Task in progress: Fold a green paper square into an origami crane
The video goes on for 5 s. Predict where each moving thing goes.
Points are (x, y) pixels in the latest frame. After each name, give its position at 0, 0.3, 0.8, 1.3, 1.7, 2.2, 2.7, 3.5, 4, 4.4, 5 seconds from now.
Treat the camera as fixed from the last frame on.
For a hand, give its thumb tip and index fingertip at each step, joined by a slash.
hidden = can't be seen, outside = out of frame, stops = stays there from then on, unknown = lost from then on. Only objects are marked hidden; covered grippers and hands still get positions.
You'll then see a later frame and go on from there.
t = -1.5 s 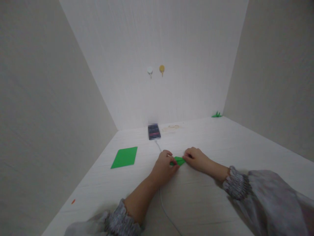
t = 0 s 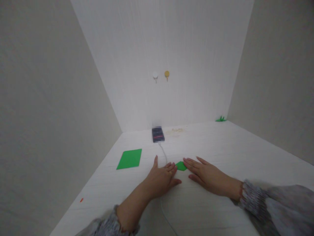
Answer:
green folded origami paper: (181, 166) (182, 166) (185, 167) (191, 168) (187, 172) (188, 173) stops
left hand: (182, 182)/(181, 168) (178, 179)/(180, 167) (175, 174)/(179, 164) (189, 166)/(192, 165) (187, 170)/(190, 171) (186, 170)/(188, 170) (189, 174)/(189, 174) (187, 172)/(187, 174) (187, 170)/(185, 175) (188, 173)/(188, 176) (189, 176)/(188, 176)
right hand: (191, 177)/(182, 163) (196, 177)/(186, 164) (200, 174)/(191, 163) (203, 174)/(195, 163) (191, 174)/(189, 174) (190, 171)/(190, 175) (190, 169)/(191, 173) (192, 171)/(193, 172) (191, 173)/(192, 173) stops

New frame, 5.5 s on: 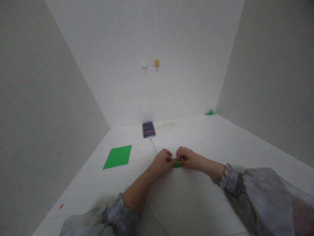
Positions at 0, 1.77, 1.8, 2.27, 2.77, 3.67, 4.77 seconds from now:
left hand: (175, 163)/(174, 166) (175, 163)/(174, 157) (175, 163)/(174, 157) (174, 164)/(171, 157) (172, 165)/(172, 157) (174, 167)/(178, 168) (175, 167)/(181, 167)

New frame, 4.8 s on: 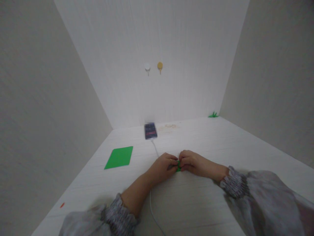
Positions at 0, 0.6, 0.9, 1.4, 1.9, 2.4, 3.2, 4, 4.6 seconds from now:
left hand: (177, 168)/(183, 168) (177, 169)/(181, 171) (177, 168)/(180, 171) (178, 168)/(178, 173) (180, 169)/(178, 172) (179, 169)/(179, 169) stops
right hand: (180, 169)/(180, 171) (180, 168)/(179, 171) (180, 165)/(180, 168) (181, 163)/(182, 167) (181, 163)/(182, 166) (181, 162)/(182, 166) (180, 163)/(183, 166) (182, 163)/(183, 162) unknown

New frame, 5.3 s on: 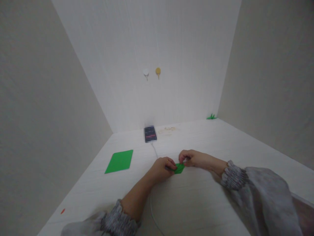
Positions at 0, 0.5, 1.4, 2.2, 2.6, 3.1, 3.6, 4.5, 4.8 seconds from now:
green folded origami paper: (179, 168) (177, 168) (175, 154) (178, 154) (175, 149) (175, 155) (174, 150) (172, 149) (176, 155)
left hand: (174, 173)/(178, 172) (174, 160)/(176, 158) (177, 159)/(175, 156) (179, 159)/(177, 159) (176, 153)/(176, 156) (176, 155)/(174, 154) (174, 151)/(172, 150) (175, 151)/(174, 150) (175, 157)/(173, 153)
right hand: (184, 164)/(181, 164) (181, 167)/(179, 162) (177, 155)/(178, 149) (178, 155)/(178, 146) (177, 153)/(176, 147) (177, 154)/(180, 157) (176, 152)/(176, 153) (178, 151)/(178, 154) (180, 157)/(178, 160)

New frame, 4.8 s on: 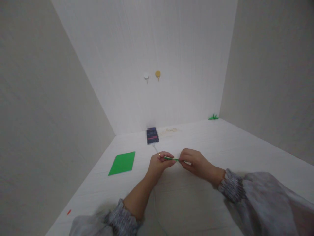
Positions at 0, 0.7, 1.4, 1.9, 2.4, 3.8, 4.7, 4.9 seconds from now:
green folded origami paper: (177, 160) (178, 169) (179, 168) (180, 168) (180, 168) (179, 166) (179, 169) (179, 169)
left hand: (176, 162)/(174, 158) (180, 175)/(180, 172) (178, 169)/(179, 171) (178, 169)/(177, 170) (177, 169)/(177, 170) (177, 170)/(176, 163) (174, 172)/(175, 165) (174, 172)/(175, 166)
right hand: (181, 162)/(179, 165) (181, 170)/(181, 174) (183, 168)/(184, 171) (183, 168)/(184, 170) (184, 166)/(184, 169) (180, 168)/(182, 168) (187, 171)/(182, 168) (189, 170)/(182, 168)

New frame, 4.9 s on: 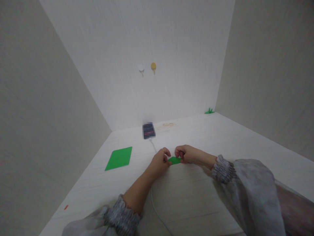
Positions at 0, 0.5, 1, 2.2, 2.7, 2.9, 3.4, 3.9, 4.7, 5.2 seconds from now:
green folded origami paper: (175, 160) (174, 159) (175, 160) (174, 167) (176, 167) (176, 167) (177, 164) stops
left hand: (170, 163)/(170, 157) (171, 163)/(171, 156) (169, 163)/(173, 161) (176, 164)/(181, 166) (173, 165)/(179, 166) (173, 166)/(179, 167) (178, 170)/(181, 169) (175, 168)/(179, 170) (177, 165)/(177, 166) (179, 165)/(179, 161)
right hand: (184, 161)/(178, 159) (182, 165)/(176, 166) (184, 162)/(189, 169) (179, 167)/(179, 169) (179, 167)/(178, 169) (179, 165)/(179, 169) (180, 165)/(180, 168) (182, 166)/(182, 168) (180, 161)/(182, 165) (181, 161)/(182, 163)

